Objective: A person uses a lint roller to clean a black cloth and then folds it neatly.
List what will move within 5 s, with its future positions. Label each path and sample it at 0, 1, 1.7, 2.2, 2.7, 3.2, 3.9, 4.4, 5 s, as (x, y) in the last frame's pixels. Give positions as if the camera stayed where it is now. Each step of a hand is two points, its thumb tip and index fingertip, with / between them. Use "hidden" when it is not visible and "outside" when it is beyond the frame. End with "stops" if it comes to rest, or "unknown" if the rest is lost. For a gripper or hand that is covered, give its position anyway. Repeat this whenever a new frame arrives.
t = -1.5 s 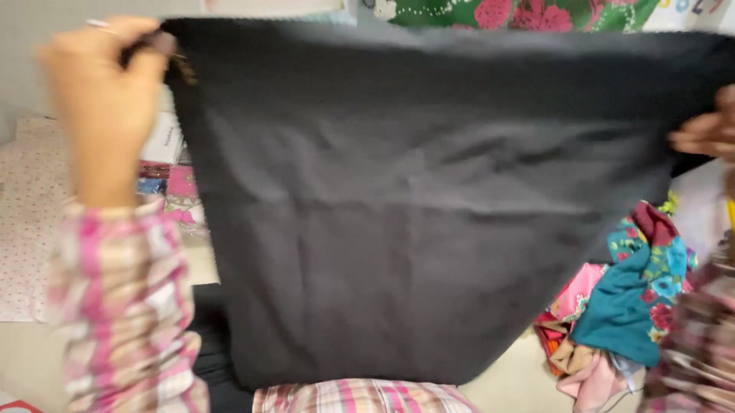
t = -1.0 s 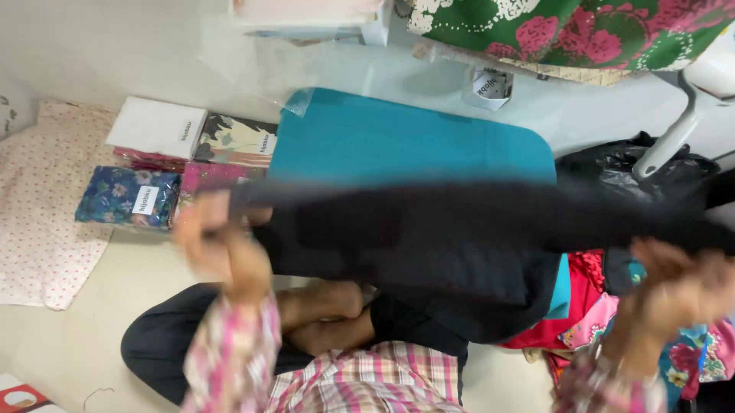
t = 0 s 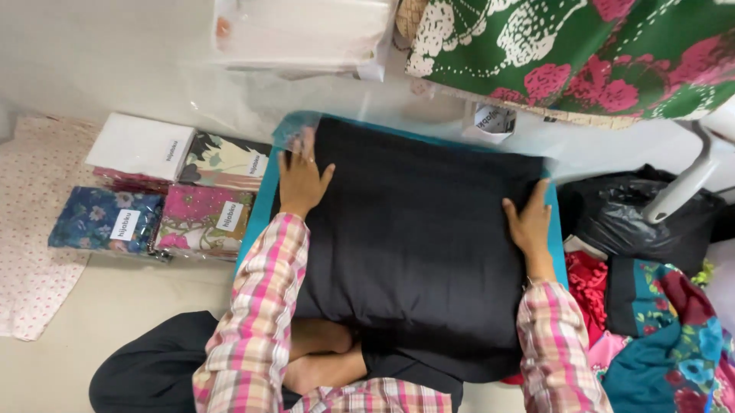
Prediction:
black cloth: (413, 239) (404, 251) (405, 264) (403, 270) (405, 256) stops
white lint roller with gray handle: (712, 149) (712, 149) (712, 149) (712, 149) (712, 149) (448, 252) (321, 160) (352, 171) (382, 209)
left hand: (332, 165)/(313, 132) (269, 316)/(255, 312) (271, 327)/(269, 316) (256, 320)/(240, 310) (324, 240)/(313, 210) (300, 230)/(296, 206) (303, 229)/(291, 204) stops
right hand: (509, 197)/(543, 176) (532, 334)/(539, 335) (557, 358)/(560, 358) (582, 343)/(592, 341) (669, 172)/outside (474, 287)/(462, 261) (328, 188)/(329, 160) (354, 202)/(360, 172) (384, 238)/(391, 208)

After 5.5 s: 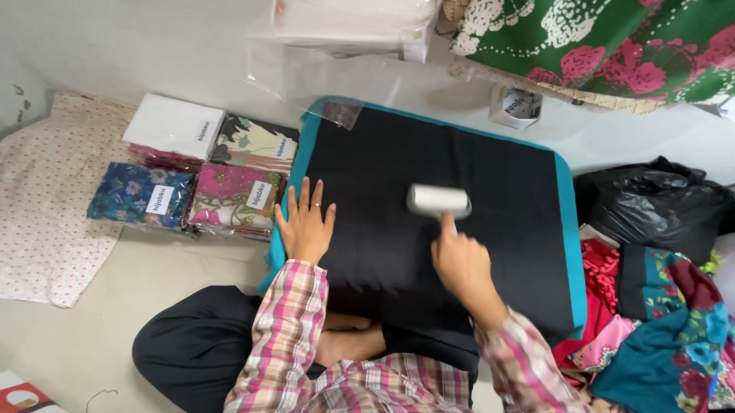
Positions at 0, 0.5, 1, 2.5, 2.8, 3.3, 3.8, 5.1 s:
white lint roller with gray handle: (443, 213) (485, 161) (537, 180) (563, 274) (520, 203) (504, 193) (478, 234) (370, 162)
left hand: (333, 206)/(319, 182) (333, 205)/(319, 182) (332, 206)/(319, 183) (330, 208)/(316, 183) (330, 210)/(317, 185) (322, 208)/(318, 184) (302, 209)/(301, 183) (340, 215)/(329, 188)
right hand: (439, 238)/(448, 212) (481, 184)/(489, 165) (528, 202)/(538, 187) (584, 310)/(576, 276) (538, 232)/(530, 207) (522, 220)/(514, 195) (510, 251)/(490, 231) (376, 188)/(376, 164)

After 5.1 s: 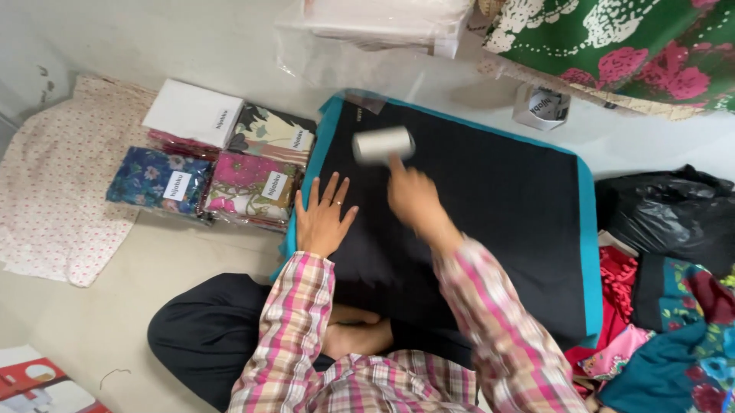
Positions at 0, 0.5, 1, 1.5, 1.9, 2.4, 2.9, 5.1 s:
white lint roller with gray handle: (389, 156) (498, 148) (535, 270) (581, 167) (606, 302) (452, 228) (423, 236) outside
left hand: (356, 208)/(347, 180) (355, 208)/(346, 180) (353, 208)/(342, 179) (354, 207)/(342, 180) (343, 218)/(328, 190) (308, 268)/(298, 258) (378, 211)/(369, 187) (351, 185)/(312, 164)
right hand: (394, 183)/(395, 158) (486, 173)/(494, 152) (521, 303)/(529, 272) (559, 187)/(569, 171) (609, 344)/(596, 306) (469, 234)/(448, 217) (433, 256)/(417, 230) outside

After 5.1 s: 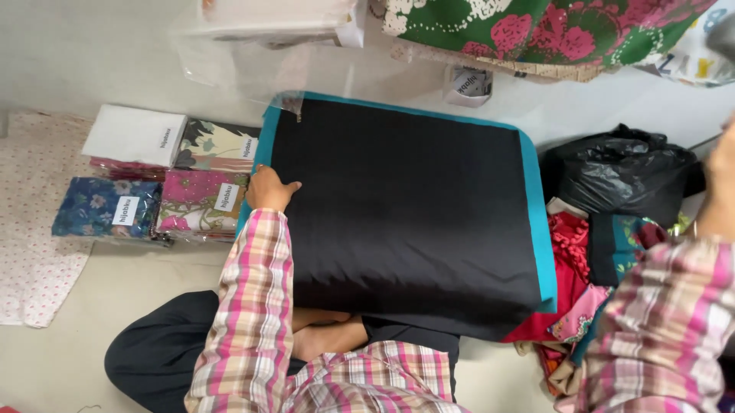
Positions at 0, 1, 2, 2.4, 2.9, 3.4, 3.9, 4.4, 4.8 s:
black cloth: (400, 218) (405, 218) (430, 201) (424, 159) (405, 198) (388, 197) (381, 198) (378, 208) (378, 200)
white lint roller with gray handle: (724, 44) (666, 90) stops
left hand: (299, 184)/(257, 168) (310, 129)/(307, 124) (249, 154)/(139, 152) (319, 85)/(275, 48) (296, 138)/(290, 111) (267, 211)/(240, 196) (252, 238)/(239, 242) (238, 262)/(218, 253) (304, 217)/(293, 192)
right hand: (733, 99)/(717, 122) (510, 168)/(526, 167) unknown

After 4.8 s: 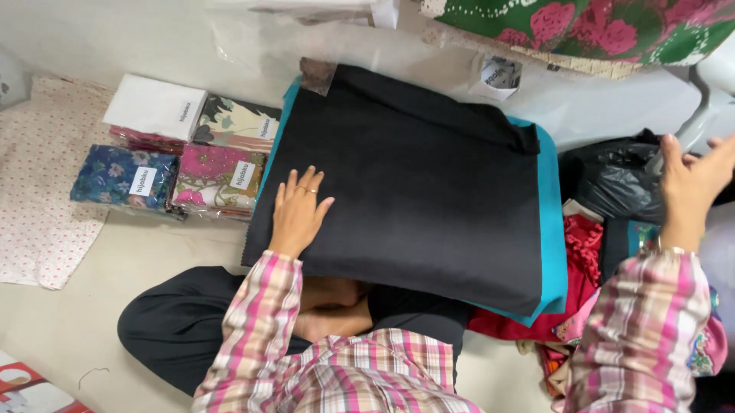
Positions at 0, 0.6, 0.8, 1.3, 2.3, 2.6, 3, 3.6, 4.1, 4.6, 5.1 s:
white lint roller with gray handle: (710, 103) (550, 123) (391, 194) (317, 129) (377, 142) (413, 229) (439, 139) (484, 173) (503, 244) (539, 172) (545, 252)
left hand: (328, 199)/(318, 174) (305, 185)/(292, 161) (300, 184)/(287, 159) (297, 184)/(281, 158) (329, 197)/(314, 168) (329, 196)/(314, 167) (328, 196)/(313, 169) (327, 195)/(313, 168) (325, 196)/(310, 169) (325, 196)/(311, 170) (295, 212)/(281, 185)
right hand: (669, 138)/(721, 131) (550, 174)/(567, 155) (421, 216)/(409, 192) (336, 157)/(333, 135) (383, 176)/(390, 152) (419, 267)/(429, 236) (435, 167)/(447, 149) (479, 200)/(491, 182) (494, 270)/(511, 254) (530, 196)/(543, 180) (573, 286)/(564, 254)

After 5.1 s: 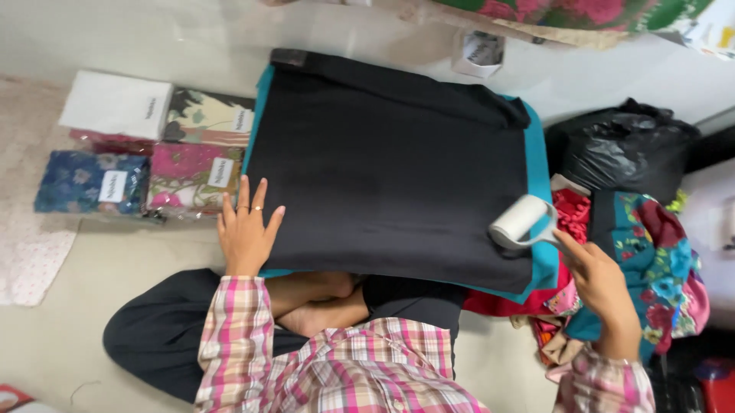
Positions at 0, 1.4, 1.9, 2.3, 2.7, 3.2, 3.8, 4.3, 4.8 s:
white lint roller with gray handle: (537, 232) (485, 233) (436, 147) (476, 248) (500, 141) (525, 265) (318, 126) (413, 191) (382, 209)
left hand: (280, 210)/(263, 181) (337, 210)/(317, 176) (308, 207)/(286, 178) (307, 207)/(286, 178) (307, 205)/(286, 179) (304, 208)/(283, 178) (287, 202)/(273, 181) (278, 199)/(266, 180) (268, 208)/(252, 177)
right hand: (565, 262)/(555, 231) (506, 267)/(497, 232) (441, 178)/(445, 152) (478, 280)/(486, 256) (494, 168)/(506, 148) (544, 299)/(540, 264) (351, 140)/(327, 119) (446, 209)/(427, 185) (419, 220)/(393, 203)

